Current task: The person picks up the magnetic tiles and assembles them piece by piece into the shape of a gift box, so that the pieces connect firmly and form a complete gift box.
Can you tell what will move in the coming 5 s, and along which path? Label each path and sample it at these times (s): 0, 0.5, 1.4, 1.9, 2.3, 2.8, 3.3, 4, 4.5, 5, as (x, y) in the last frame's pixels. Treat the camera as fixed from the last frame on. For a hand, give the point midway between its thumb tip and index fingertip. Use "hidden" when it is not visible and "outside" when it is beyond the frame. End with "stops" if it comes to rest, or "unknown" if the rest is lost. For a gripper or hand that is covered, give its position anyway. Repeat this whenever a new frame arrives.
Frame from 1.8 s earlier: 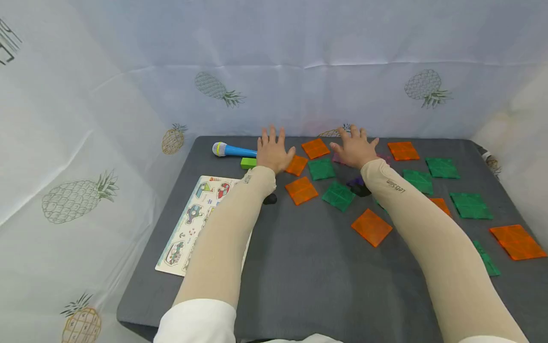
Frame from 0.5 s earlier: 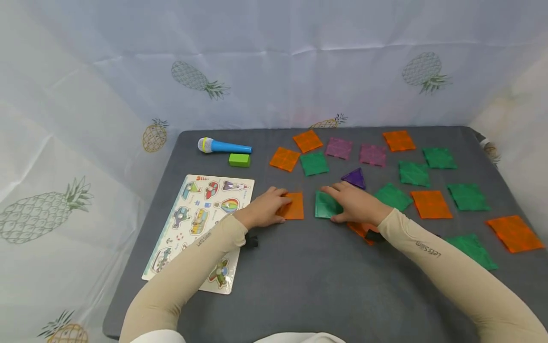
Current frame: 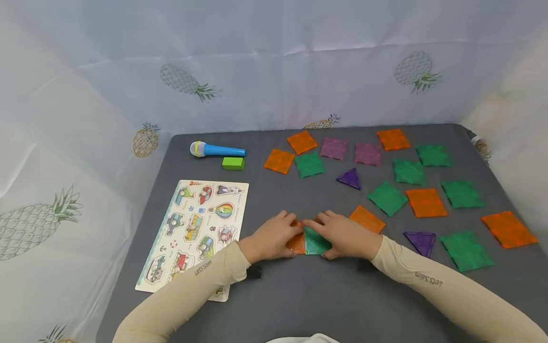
orange square magnetic tile: (295, 242) (295, 255) (295, 255) (297, 260) (296, 257) (296, 257) (296, 257) (296, 257) (305, 256) (301, 242)
green square magnetic tile: (318, 241) (326, 255) (326, 255) (329, 261) (329, 258) (329, 258) (329, 258) (329, 258) (335, 255) (332, 248)
orange square magnetic tile: (278, 161) (285, 163) (300, 226) (301, 230) (297, 225) (297, 225) (297, 225) (297, 225) (302, 225) (301, 216)
green square magnetic tile: (309, 165) (307, 166) (318, 223) (320, 230) (326, 227) (326, 227) (326, 227) (326, 227) (329, 222) (327, 213)
orange square magnetic tile: (302, 142) (302, 142) (302, 142) (302, 142) (302, 142) (305, 149) (297, 201) (298, 198) (301, 196) (302, 188)
purple square magnetic tile: (333, 149) (333, 149) (333, 149) (333, 149) (333, 149) (331, 152) (319, 204) (318, 200) (321, 197) (328, 190)
left hand: (302, 245) (289, 166) (307, 225) (306, 241) (308, 168) (306, 152) (302, 209) (305, 215) (311, 219) (311, 216)
right hand: (311, 242) (306, 170) (311, 226) (312, 241) (321, 160) (324, 152) (312, 208) (311, 203) (316, 186) (363, 154)

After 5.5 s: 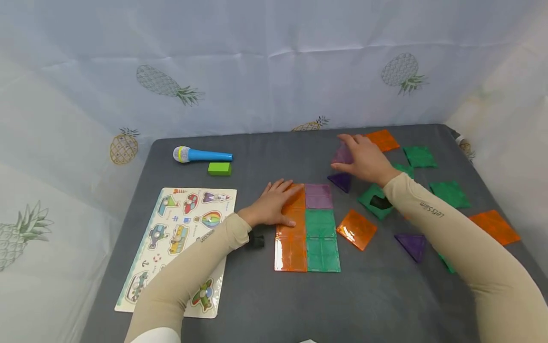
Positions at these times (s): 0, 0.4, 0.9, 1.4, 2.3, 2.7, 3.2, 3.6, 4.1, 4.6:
purple square magnetic tile: (344, 154) (259, 204) (264, 216) (264, 221) (274, 207) stops
orange square magnetic tile: (357, 230) (357, 230) (357, 230) (362, 226) (368, 210) stops
green square magnetic tile: (377, 201) (377, 201) (377, 201) (377, 201) (377, 201) (384, 202) (396, 205) (324, 236) (278, 249) (271, 245)
orange square magnetic tile: (418, 203) (418, 203) (418, 203) (418, 203) (418, 203) (413, 202) (418, 205) (387, 236) (357, 254) (359, 250)
left hand: (297, 202) (253, 169) (267, 223) (263, 229) (297, 231) (378, 212) (403, 210) (324, 248) (276, 262) (263, 261)
right hand: (334, 153) (253, 203) (322, 224) (355, 230) (381, 199) (405, 203) (416, 206) (385, 244) (351, 263) (351, 258)

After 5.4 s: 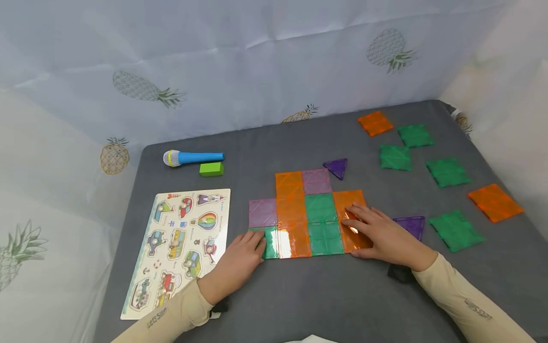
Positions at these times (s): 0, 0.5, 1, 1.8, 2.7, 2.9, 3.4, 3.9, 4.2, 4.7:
green square magnetic tile: (266, 242) (261, 229) stops
green square magnetic tile: (456, 231) hidden hidden (309, 238) (295, 279) (287, 279) (299, 270) stops
green square magnetic tile: (395, 157) (395, 157) (395, 157) (395, 157) (388, 158) (387, 158) (333, 257) (320, 271) (324, 278) (322, 253)
left hand: (264, 254) (267, 254) (268, 254) (283, 255) (302, 281) (297, 279) (305, 266) (302, 271) stops

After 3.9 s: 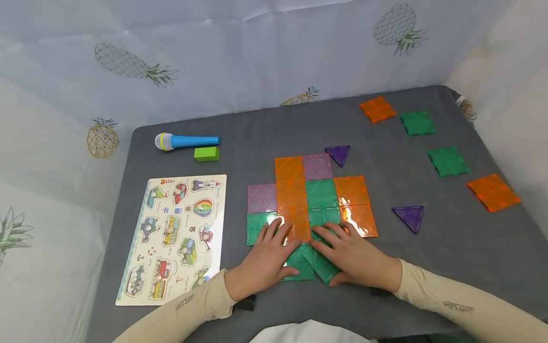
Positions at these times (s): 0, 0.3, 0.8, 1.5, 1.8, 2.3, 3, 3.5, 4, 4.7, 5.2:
purple square magnetic tile: (262, 198) (262, 198) (262, 198) (262, 198) (262, 198) (261, 194) (289, 192) (288, 187) stops
green square magnetic tile: (259, 227) (259, 227) (259, 227) (259, 227) (259, 227) (268, 233) (296, 233) (302, 230) (310, 224) (325, 222) (334, 219)
green square magnetic tile: (320, 263) (324, 270) (323, 246) (328, 263) (330, 257) stops
left hand: (301, 262) (302, 262) (302, 262) (301, 260) (276, 227) (263, 211) (295, 226) (306, 215) (310, 211) (303, 204) (302, 202)
right hand: (320, 269) (327, 276) (320, 260) (318, 264) (313, 253) (298, 182) (297, 178) stops

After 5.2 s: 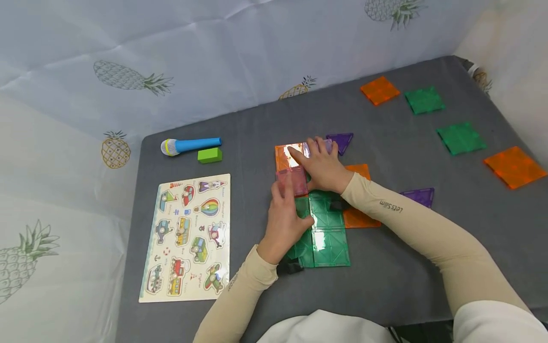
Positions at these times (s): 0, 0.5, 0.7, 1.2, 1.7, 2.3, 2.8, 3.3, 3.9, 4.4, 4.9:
green square magnetic tile: (301, 208) (301, 207) (300, 208) (299, 207) (303, 216) (311, 213) (303, 214) (301, 213) (292, 211) (272, 215) (280, 211)
left hand: (301, 195) (302, 196) (301, 197) (302, 200) (291, 197) (310, 204) (302, 207) (300, 215) (290, 206) (264, 204) (275, 202)

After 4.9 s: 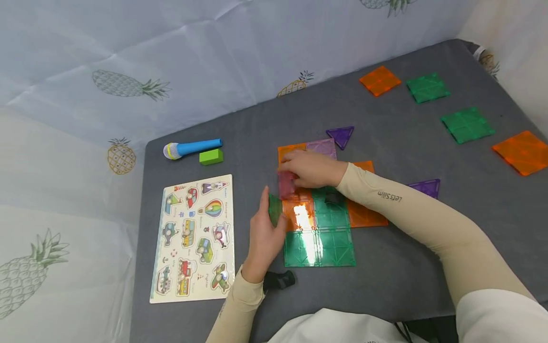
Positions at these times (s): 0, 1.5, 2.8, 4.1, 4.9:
orange square magnetic tile: (290, 152) (290, 152) (290, 152) (289, 165) (286, 165)
purple square magnetic tile: (287, 183) (273, 177) stops
orange square magnetic tile: (364, 167) (364, 167) (364, 167) (364, 167) (339, 177)
orange square magnetic tile: (366, 215) (366, 215) (366, 215) (366, 215) (354, 209)
dark purple triangular magnetic tile: (342, 135) (342, 135) (347, 124) stops
right hand: (283, 178) (311, 144) (345, 122) (303, 159) (359, 161)

